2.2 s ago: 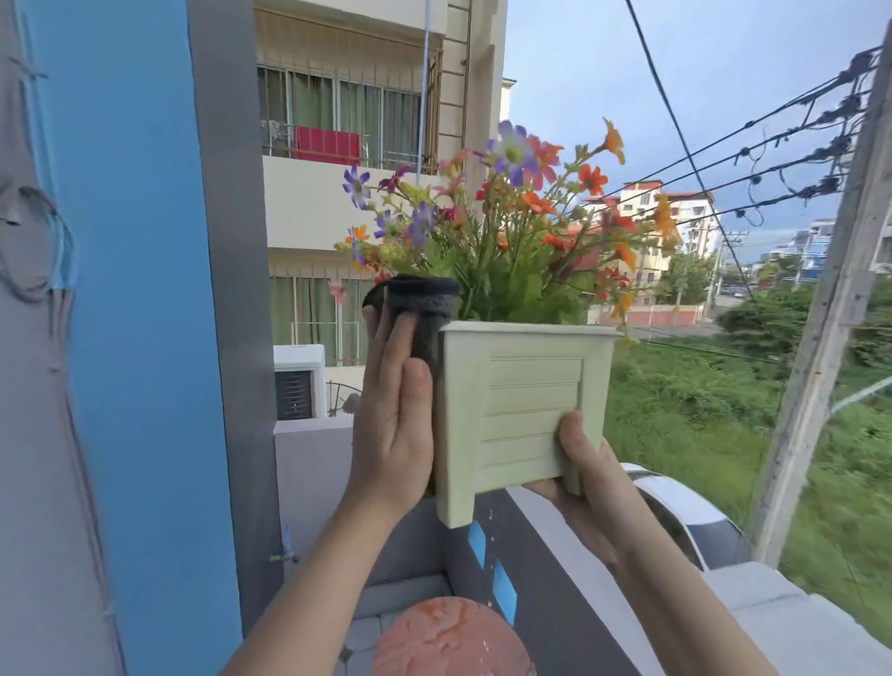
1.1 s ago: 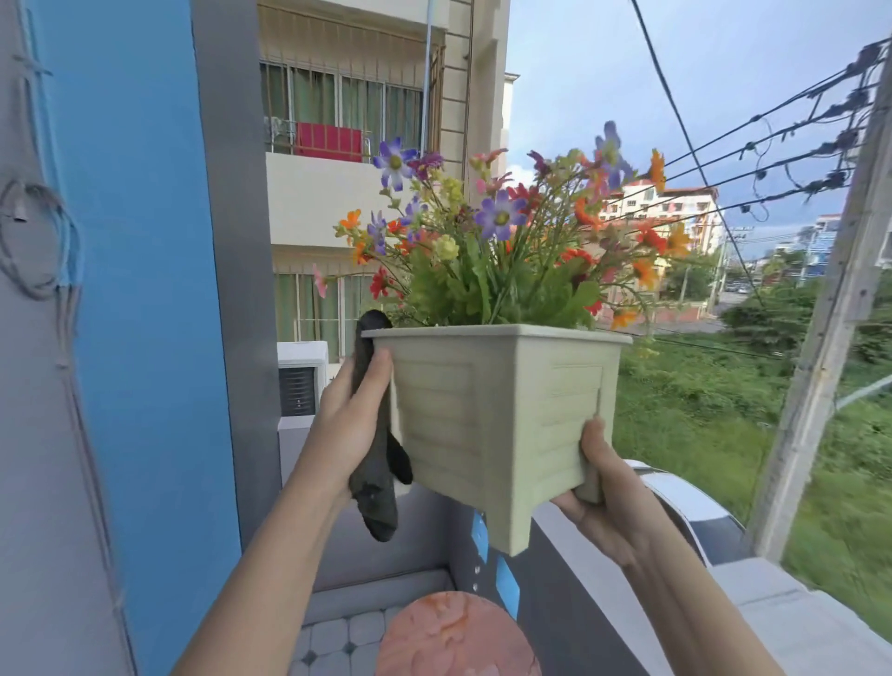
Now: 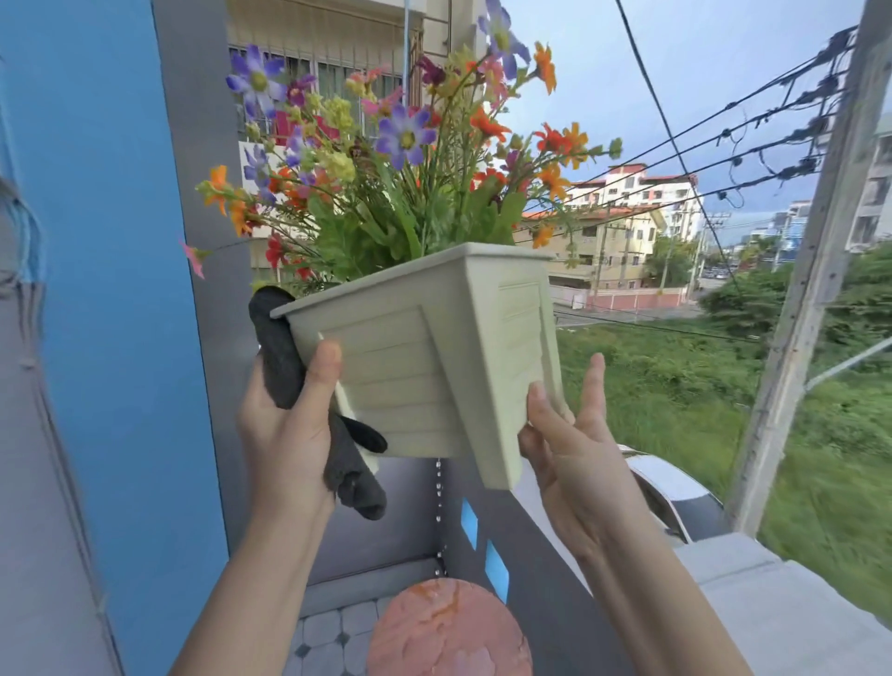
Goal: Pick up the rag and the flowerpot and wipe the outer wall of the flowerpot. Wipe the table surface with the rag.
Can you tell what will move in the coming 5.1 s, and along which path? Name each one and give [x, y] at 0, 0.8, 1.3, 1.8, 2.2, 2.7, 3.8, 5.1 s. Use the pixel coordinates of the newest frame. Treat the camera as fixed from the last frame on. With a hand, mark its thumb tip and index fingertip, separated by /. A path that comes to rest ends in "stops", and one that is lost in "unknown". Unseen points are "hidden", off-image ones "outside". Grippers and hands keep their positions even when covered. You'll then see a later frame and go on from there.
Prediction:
pale green flowerpot with colorful flowers: [425, 328] [443, 347] [472, 334] [552, 343] [665, 363] [664, 395] [574, 495] [586, 516]
dark gray and yellow rag: [328, 425] [350, 390] [415, 399] [457, 427] [553, 444] [549, 486] [520, 515] [459, 574]
left hand: [327, 342]/[319, 343] [388, 353]/[335, 318] [459, 435]/[453, 395] [451, 358]/[471, 358] [545, 389]/[564, 390] [530, 410]/[540, 413] [543, 521]/[525, 500] [454, 557]/[442, 566]
right hand: [524, 391]/[590, 339] [480, 405]/[498, 355] [516, 383]/[507, 358] [596, 399]/[588, 377] [722, 432]/[683, 408] [739, 451]/[684, 426] [587, 526]/[596, 517] [598, 540]/[598, 549]

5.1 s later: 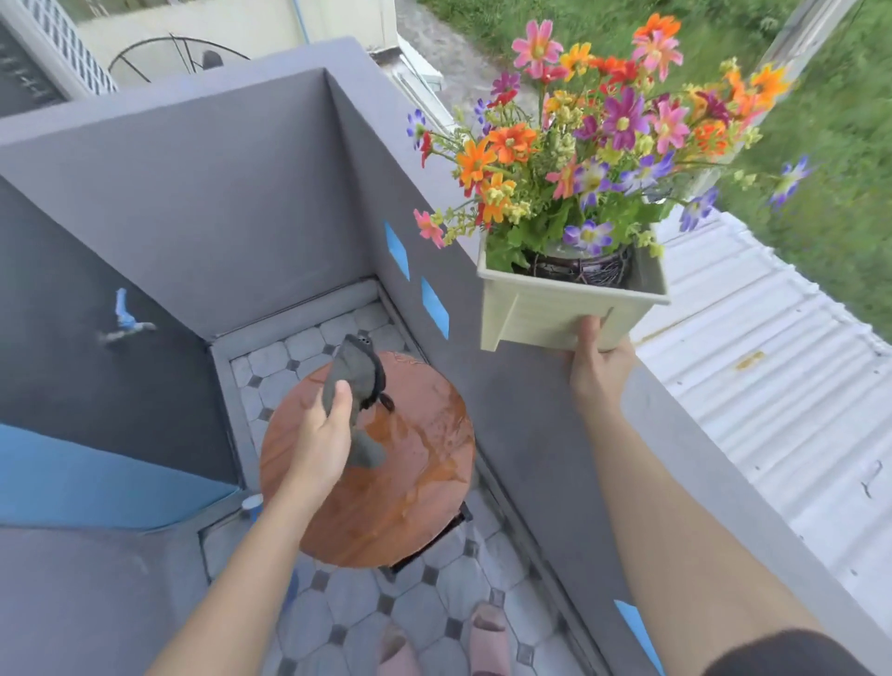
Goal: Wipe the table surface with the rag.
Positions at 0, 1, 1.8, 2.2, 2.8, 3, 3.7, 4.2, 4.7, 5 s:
dark gray and yellow rag: [357, 386] [384, 494] [426, 408] [383, 395] [372, 397] [341, 398] [311, 466] [331, 520] [347, 535] [367, 555]
left hand: [339, 375]/[332, 371] [397, 547]/[421, 518] [458, 407]/[457, 378] [410, 380]/[394, 353] [387, 384]/[375, 352] [356, 383]/[332, 356] [318, 454]/[276, 441] [340, 508]/[291, 500] [391, 596]/[361, 512] [375, 628]/[385, 539]

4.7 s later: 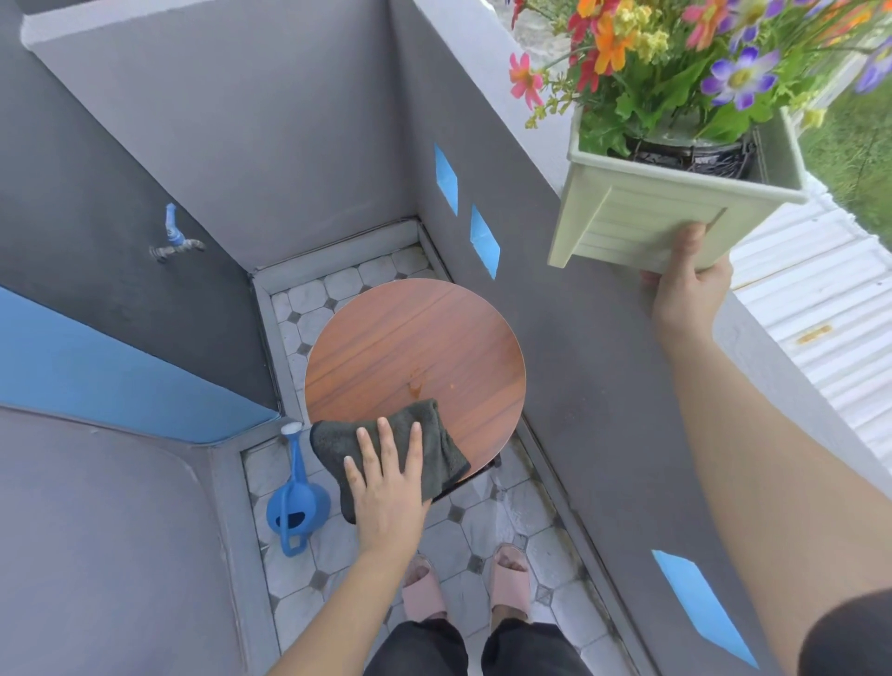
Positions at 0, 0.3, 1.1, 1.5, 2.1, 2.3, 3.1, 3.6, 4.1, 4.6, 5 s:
pale green flowerpot with colorful flowers: [679, 173] [678, 171] [679, 172] [675, 173] [676, 173] [677, 172] [682, 167] [686, 167] [681, 170] [691, 165] [621, 177]
dark gray and yellow rag: [390, 453] [410, 473] [473, 419] [461, 417] [340, 363] [332, 398] [478, 426] [417, 433] [495, 350] [360, 343] [328, 415]
left hand: [431, 515]/[406, 432] [415, 541]/[429, 460] [467, 397]/[476, 353] [489, 425]/[497, 393] [354, 352]/[349, 323] [347, 388]/[335, 364] [484, 450]/[476, 414] [433, 444]/[415, 412] [509, 344]/[496, 314] [363, 324]/[342, 299] [305, 415]/[306, 407]
right hand: [699, 212]/[675, 224] [698, 213]/[674, 224] [693, 220]/[679, 221] [693, 218]/[678, 225] [692, 220]/[675, 228] [689, 220]/[676, 226] [694, 218]/[686, 220] [696, 217]/[688, 216] [694, 223]/[682, 220] [709, 212]/[686, 224] [664, 218]/[637, 224]

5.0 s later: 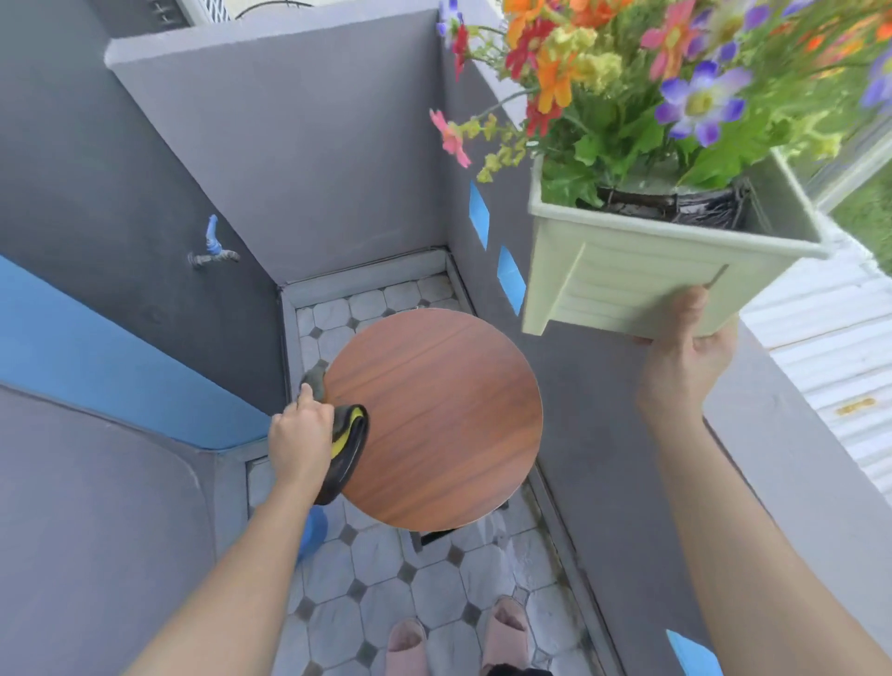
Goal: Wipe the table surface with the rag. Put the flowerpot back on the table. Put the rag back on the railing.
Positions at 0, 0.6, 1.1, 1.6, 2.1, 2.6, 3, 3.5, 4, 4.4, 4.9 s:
pale green flowerpot with colorful flowers: [663, 230] [423, 391] [417, 403] [412, 416] [418, 420] [417, 424] [407, 418] stops
dark gray and yellow rag: [334, 439] [310, 461] [318, 477] [318, 477] [318, 480] [330, 466] [258, 544] outside outside hidden outside
left hand: [311, 436]/[314, 428] [281, 430]/[288, 422] [323, 426]/[323, 416] [325, 426]/[325, 413] [318, 427]/[307, 414] [318, 434]/[326, 419] [255, 489]/[270, 469] outside outside unknown
right hand: [706, 275]/[675, 278] [461, 421]/[473, 400] [454, 431]/[460, 411] [451, 443]/[459, 451] [450, 450]/[465, 466] [454, 452]/[462, 461] [414, 549]/[453, 518] outside unknown

